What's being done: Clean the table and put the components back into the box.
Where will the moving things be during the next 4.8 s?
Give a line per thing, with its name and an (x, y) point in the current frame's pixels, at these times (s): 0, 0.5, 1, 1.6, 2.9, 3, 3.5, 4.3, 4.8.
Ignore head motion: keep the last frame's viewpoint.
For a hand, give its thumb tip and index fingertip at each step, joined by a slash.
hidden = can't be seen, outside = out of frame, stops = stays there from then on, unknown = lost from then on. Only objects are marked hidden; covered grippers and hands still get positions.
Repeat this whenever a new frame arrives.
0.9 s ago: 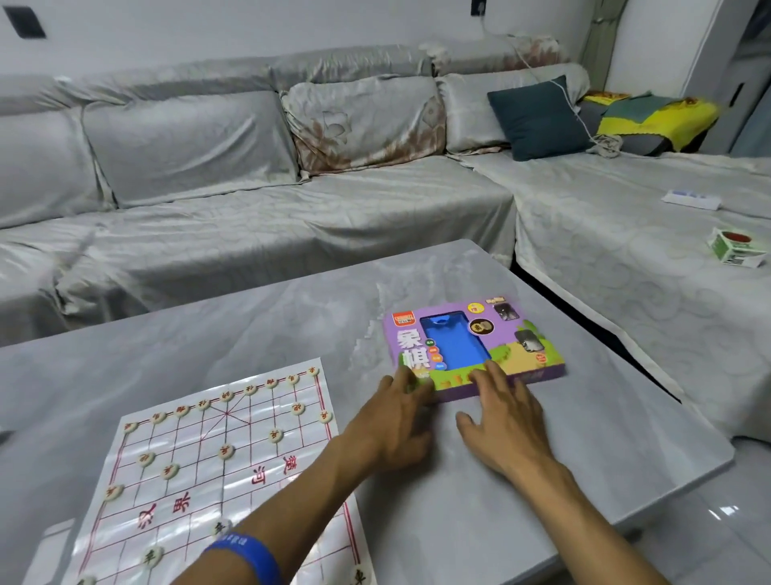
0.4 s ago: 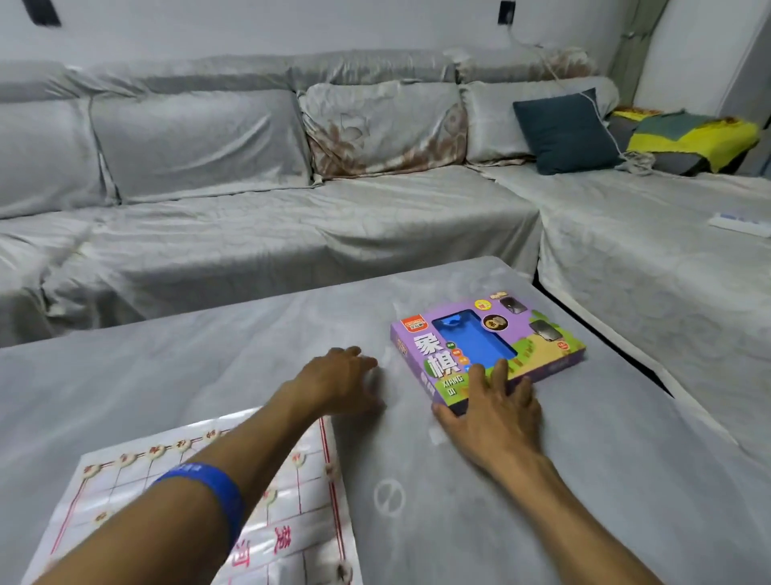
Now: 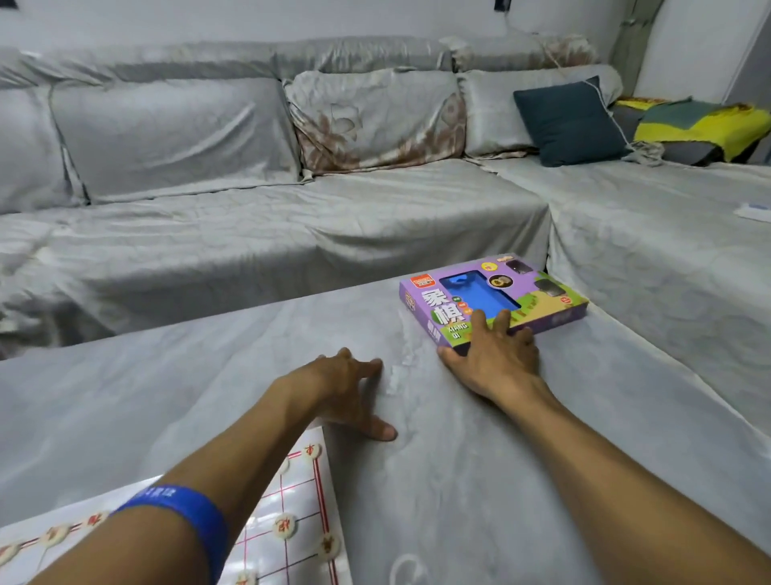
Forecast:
purple chess box: (493, 299) (482, 294) (448, 310) hidden hidden hidden hidden hidden hidden
left hand: (396, 435)/(380, 361) (393, 434)/(381, 362) (147, 520)/(157, 448) outside unknown
right hand: (440, 345)/(477, 319) (437, 341)/(472, 305) (445, 479)/(459, 480) outside unknown

